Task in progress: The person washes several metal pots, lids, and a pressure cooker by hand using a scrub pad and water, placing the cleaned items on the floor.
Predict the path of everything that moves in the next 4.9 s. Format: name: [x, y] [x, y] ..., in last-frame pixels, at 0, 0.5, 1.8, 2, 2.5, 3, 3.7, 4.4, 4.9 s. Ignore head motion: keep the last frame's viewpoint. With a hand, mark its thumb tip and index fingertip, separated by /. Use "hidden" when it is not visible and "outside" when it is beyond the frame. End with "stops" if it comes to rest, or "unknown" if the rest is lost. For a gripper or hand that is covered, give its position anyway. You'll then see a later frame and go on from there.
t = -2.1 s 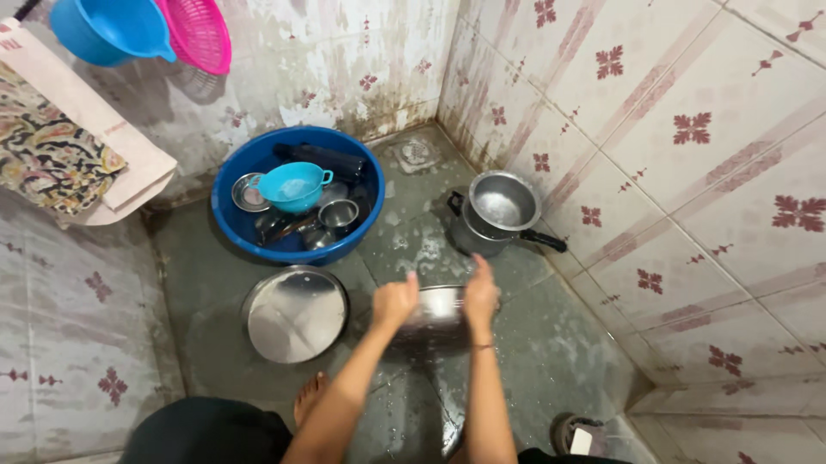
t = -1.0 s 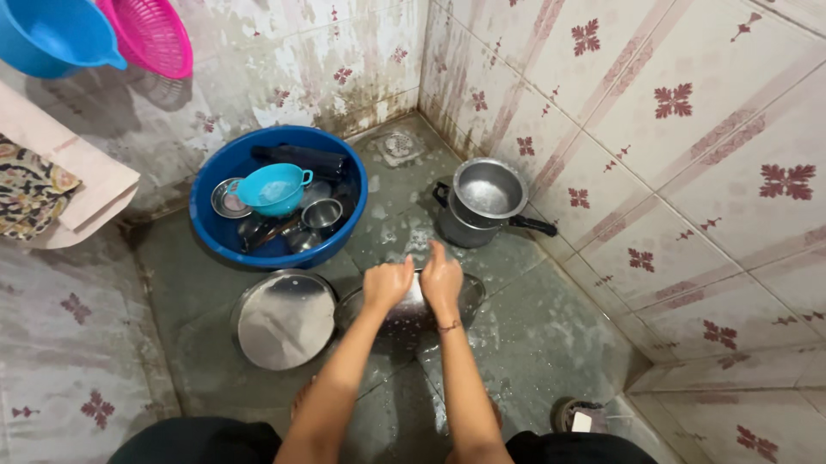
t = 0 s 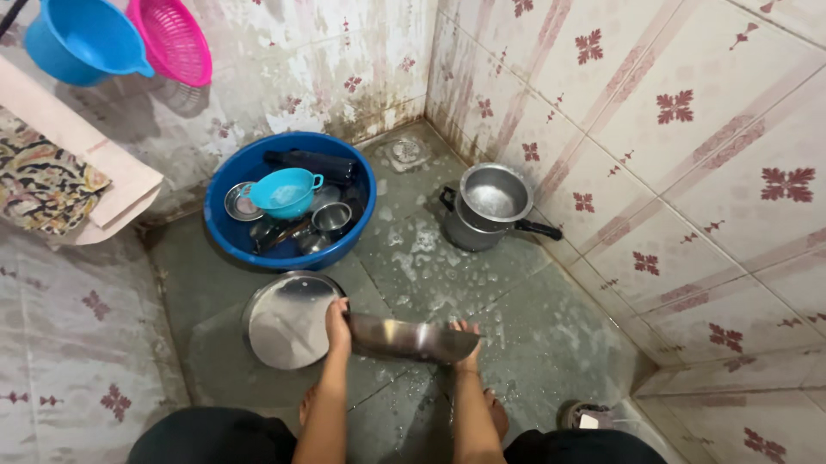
wide steel basin: [410, 338] [403, 304] [417, 240] [421, 231] [402, 171] stops
pressure cooker with nested metal pot: [488, 206] [488, 206] [500, 181] [491, 168] [427, 153] [417, 150] stops
turquoise plastic colander: [285, 192] [285, 192] [285, 192] [285, 192] [285, 192] [285, 192] [285, 192] [280, 186] [287, 165]
dark scrub pad: hidden [447, 368] [447, 368] hidden hidden hidden [450, 372] [314, 368] [203, 364]
left hand: [336, 295]/[345, 300] [389, 341]/[388, 336] [406, 282]/[394, 285] [412, 271]/[397, 271] [406, 199]/[403, 203] [439, 320]/[449, 307] [329, 317]/[336, 314] [277, 277]/[269, 260] [323, 235]/[319, 236]
right hand: [477, 316]/[455, 305] [488, 296]/[481, 311] [503, 231]/[517, 231] [492, 222]/[505, 221] [433, 199]/[446, 201] [447, 195]/[458, 190] [428, 358]/[418, 344] [304, 211]/[289, 195] [302, 186]/[305, 177]

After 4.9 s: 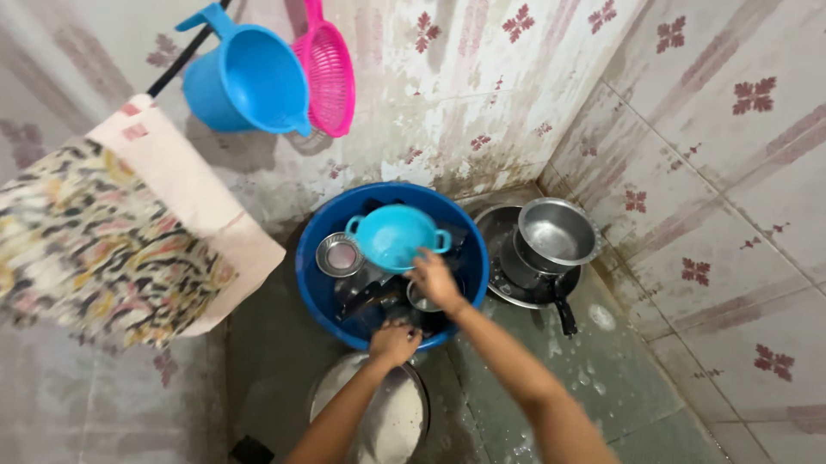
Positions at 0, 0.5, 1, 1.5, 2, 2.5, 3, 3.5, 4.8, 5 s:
turquoise plastic colander: [396, 237] [574, 234] [560, 242] stops
dark plastic bottle: [421, 231] [421, 231] [417, 225] [499, 205] [493, 235] stops
steel cup: [423, 295] [423, 295] [423, 295] [437, 302] [426, 310] [416, 310] [408, 303] [382, 297] [452, 385] outside
left hand: [421, 333]/[414, 329] [405, 322]/[401, 315] [407, 295]/[406, 292] [421, 301]/[413, 295] [414, 308]/[416, 295] [404, 299]/[404, 292] [392, 299]/[381, 293] [367, 283]/[356, 266] [432, 357]/[431, 354] [554, 439]/[562, 430]
right hand: [412, 272]/[418, 262] [548, 258]/[566, 242] [437, 263]/[448, 223] [488, 245]/[526, 213] [503, 279]/[513, 261] [419, 295]/[419, 275] [528, 359]/[538, 343] outside [507, 442]/[497, 434] [596, 459]/[582, 457]

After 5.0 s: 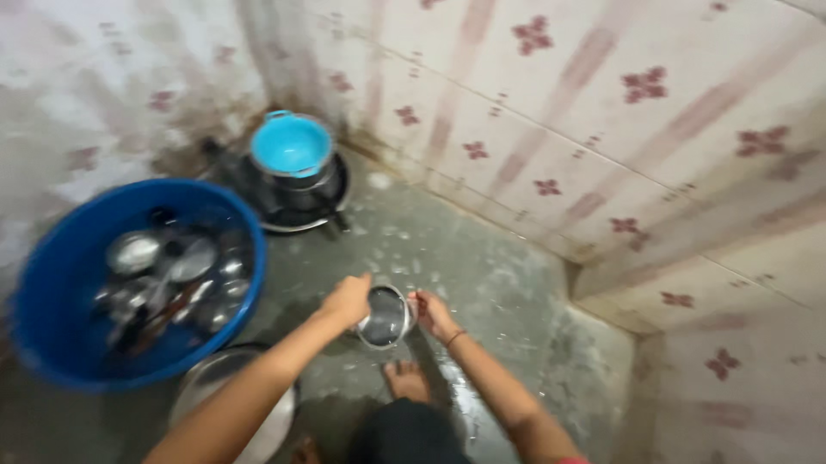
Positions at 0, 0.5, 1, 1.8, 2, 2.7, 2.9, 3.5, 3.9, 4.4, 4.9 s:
steel cup: [382, 317] [447, 264] [307, 205] [212, 275] [239, 260] [311, 204] [229, 241] [193, 291] [214, 266] [307, 286] [243, 315]
left hand: [361, 302]/[364, 290] [470, 279]/[469, 271] [333, 209]/[327, 205] [199, 295]/[186, 287] [219, 277]/[206, 267] [332, 221]/[328, 199] [227, 263]/[203, 227] [215, 297]/[213, 275] [190, 285]/[179, 264] [332, 310]/[338, 292] [282, 331]/[286, 313]
right hand: [412, 285]/[403, 292] [494, 288]/[486, 288] [521, 277]/[518, 277] [456, 249]/[456, 245] [545, 262]/[566, 263] [490, 255]/[494, 248] [539, 263]/[558, 261] [329, 213]/[336, 204] [489, 272]/[496, 267] [361, 324]/[362, 299] [336, 354]/[326, 351]

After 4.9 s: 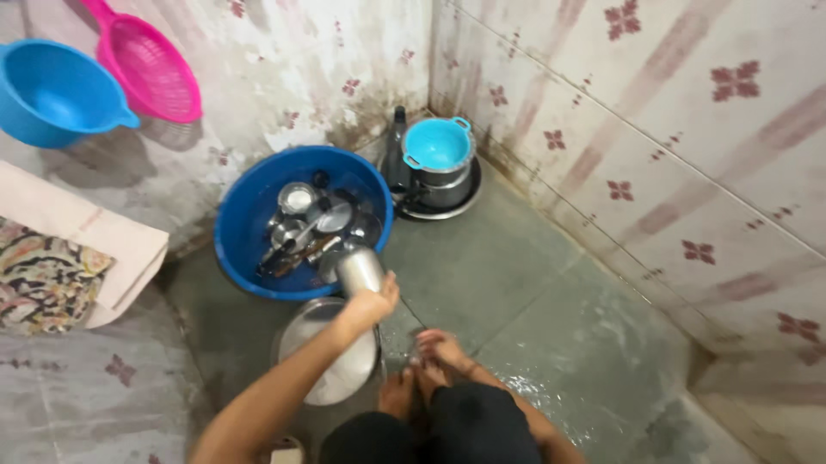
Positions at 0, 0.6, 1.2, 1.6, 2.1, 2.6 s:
steel cup: [360, 271] [287, 248] [384, 250] [409, 231] [306, 233] [318, 234]
left hand: [382, 298]/[390, 285] [313, 258]/[319, 240] [360, 252]/[363, 230] [417, 262]/[427, 241] [330, 247]/[330, 225] [317, 352]/[319, 344]
right hand: [422, 338]/[414, 332] [407, 337]/[406, 319] [618, 348]/[643, 358] [406, 268]/[406, 256] [403, 294]/[401, 289] [345, 297]/[341, 294]

